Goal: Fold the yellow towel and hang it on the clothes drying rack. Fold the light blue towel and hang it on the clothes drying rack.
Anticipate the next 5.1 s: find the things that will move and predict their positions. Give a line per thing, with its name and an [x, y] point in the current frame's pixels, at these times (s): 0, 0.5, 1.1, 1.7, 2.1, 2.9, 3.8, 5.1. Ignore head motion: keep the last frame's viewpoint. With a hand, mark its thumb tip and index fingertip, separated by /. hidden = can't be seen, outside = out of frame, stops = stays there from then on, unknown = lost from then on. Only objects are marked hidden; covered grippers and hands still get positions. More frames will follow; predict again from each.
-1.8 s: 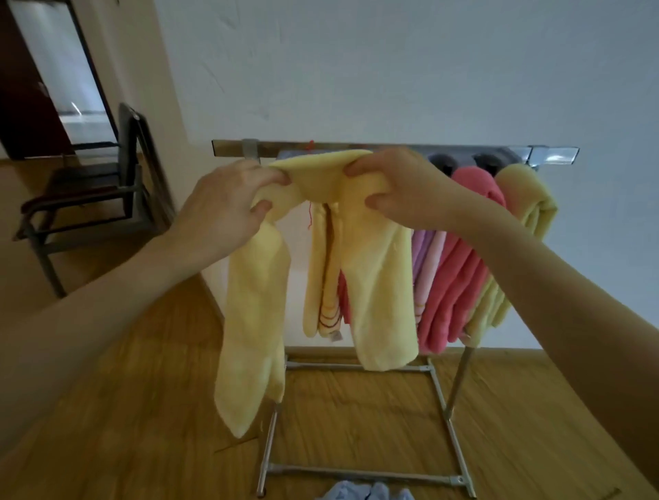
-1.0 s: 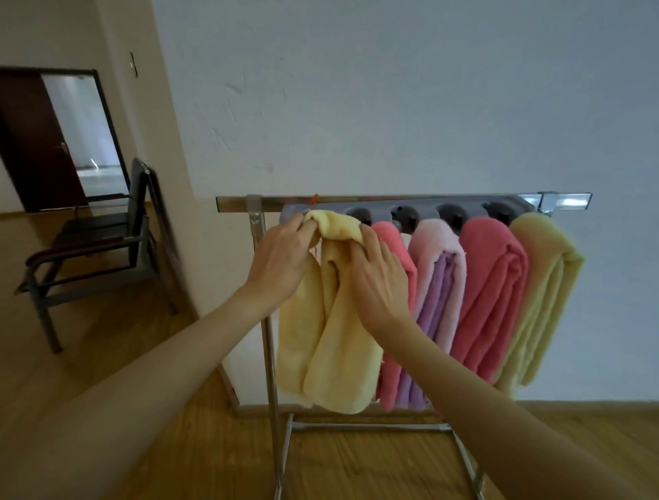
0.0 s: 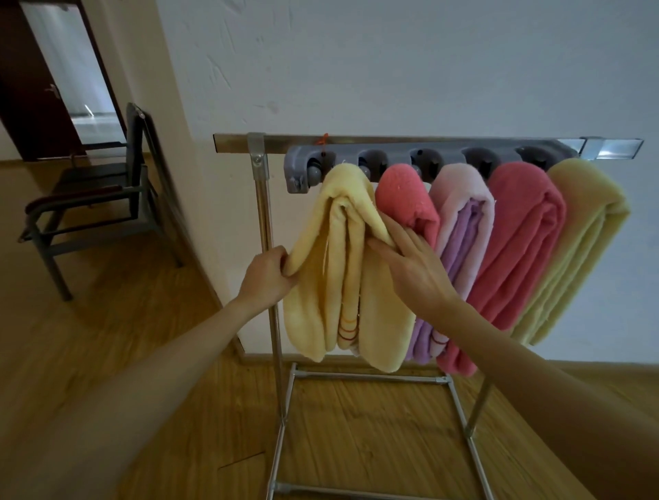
yellow towel: [347, 183] [363, 202] [326, 220] [321, 227] [355, 316] hidden hidden [426, 373]
plain light blue towel: hidden [363, 274] [339, 262] outside outside hidden hidden outside
left hand: [299, 272]/[288, 269] [351, 304]/[332, 275] [290, 282]/[276, 271] [292, 288]/[286, 276] [345, 352]/[329, 329] outside outside outside
right hand: [383, 252]/[365, 232] [400, 266]/[391, 233] [360, 283]/[365, 282] [352, 280]/[347, 273] [360, 319]/[360, 317] outside outside outside

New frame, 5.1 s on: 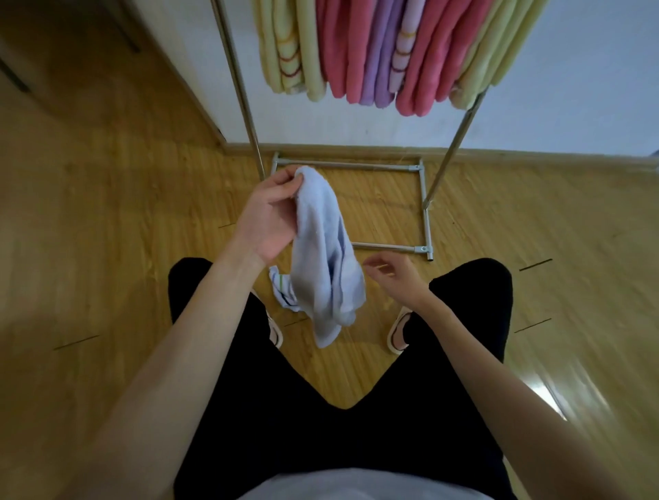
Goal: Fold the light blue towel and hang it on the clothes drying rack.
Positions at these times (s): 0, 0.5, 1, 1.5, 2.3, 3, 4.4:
plain light blue towel: [324, 258] [320, 241] [361, 202] [367, 237] [342, 234] [318, 231] [322, 224]
left hand: [306, 179]/[311, 174] [282, 150]/[291, 138] [334, 151]/[348, 147] [363, 248]/[364, 214] [310, 145]/[321, 147] [279, 117]/[287, 114] [266, 110]/[265, 104]
right hand: [364, 270]/[364, 268] [365, 256]/[369, 269] [409, 117]/[414, 120] [418, 110]/[421, 104] [403, 204]/[391, 198] [375, 202]/[376, 205] [390, 152]/[393, 151]

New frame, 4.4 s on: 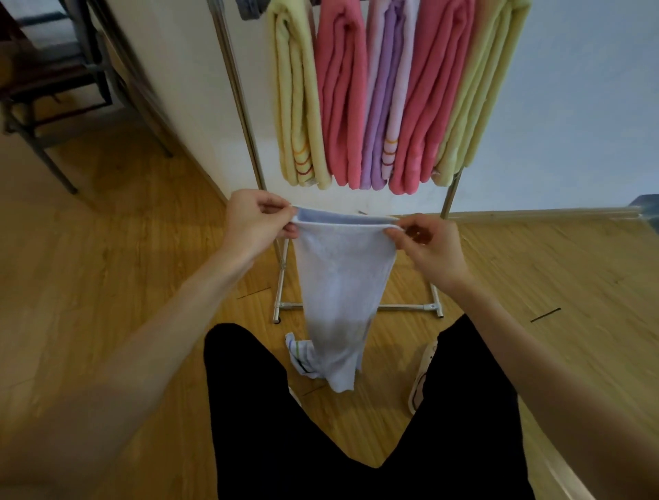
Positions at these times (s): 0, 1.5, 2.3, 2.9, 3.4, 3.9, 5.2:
plain light blue towel: [342, 289] [375, 302] [358, 299] [354, 292] [361, 262] [349, 264] [353, 279]
left hand: [295, 209]/[294, 205] [341, 288]/[369, 285] [363, 229]/[352, 233] [369, 217]/[355, 221] [363, 176]/[363, 162] [338, 282]/[335, 258] [381, 263]/[375, 266]
right hand: [388, 230]/[391, 229] [398, 208]/[393, 205] [374, 208]/[375, 203] [375, 209]/[366, 202] [390, 170]/[380, 147] [375, 169]/[366, 156] [377, 276]/[359, 265]

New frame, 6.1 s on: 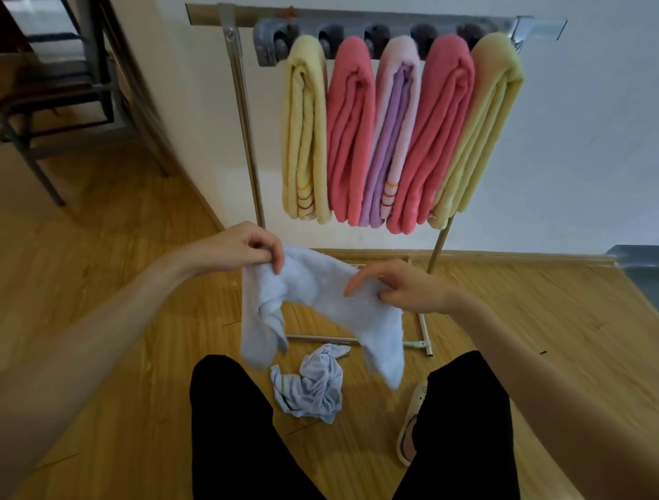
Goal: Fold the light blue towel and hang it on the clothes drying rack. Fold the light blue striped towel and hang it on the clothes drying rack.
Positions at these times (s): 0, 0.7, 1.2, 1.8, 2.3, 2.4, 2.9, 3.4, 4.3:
plain light blue towel: [319, 280] [175, 15] outside [206, 30] [227, 122] [240, 156] hidden hidden [280, 173]
light blue striped towel: [312, 386] [312, 386] [312, 386] [312, 386] [312, 386] [312, 386] [312, 386] [304, 351] [335, 312]
left hand: [274, 259]/[281, 276] [195, 79]/[216, 61] [206, 20]/[223, 12] [250, 86]/[256, 80] [255, 162]/[248, 153] [258, 203]/[255, 192] [287, 340]/[285, 335] [279, 376]/[271, 382] [332, 345]/[329, 347]
right hand: [390, 295]/[346, 292] [272, 121]/[275, 93] [245, 69]/[261, 35] [268, 133]/[277, 83] [284, 167]/[279, 126] [291, 196]/[290, 162] [340, 333]/[336, 309] [314, 388]/[308, 370] [350, 330]/[345, 339]

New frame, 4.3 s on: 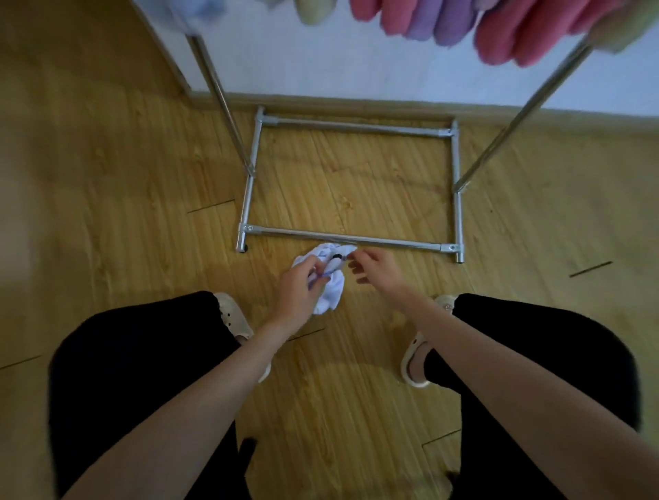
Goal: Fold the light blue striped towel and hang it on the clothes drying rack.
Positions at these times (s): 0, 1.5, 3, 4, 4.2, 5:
left hand: [327, 276]/[322, 280] [327, 412]/[267, 480] [97, 371]/[191, 406] unknown

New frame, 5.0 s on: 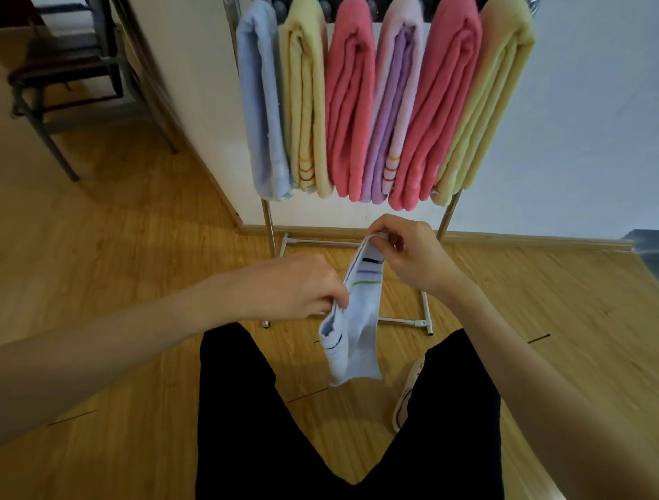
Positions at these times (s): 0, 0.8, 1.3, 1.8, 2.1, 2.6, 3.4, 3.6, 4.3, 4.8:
light blue striped towel: [355, 320] [343, 318] [345, 307] [355, 282] [352, 284] [364, 277] [334, 303] [332, 305] [323, 229] [261, 95]
left hand: [335, 304]/[351, 307] [363, 238]/[351, 242] [362, 228]/[347, 236] [356, 213]/[355, 182] [337, 298]/[334, 274] [342, 304]/[336, 307] [357, 269]/[349, 276] [355, 270]/[354, 276] [275, 215]/[281, 222] [216, 99]/[238, 82]
right hand: [375, 236]/[369, 237] [368, 233]/[366, 229] [370, 243]/[357, 227] [382, 202]/[375, 191] [377, 204]/[372, 193] [441, 213]/[442, 203] [379, 277]/[365, 269] [356, 275]/[344, 277] [363, 215]/[344, 198] [304, 94]/[276, 92]

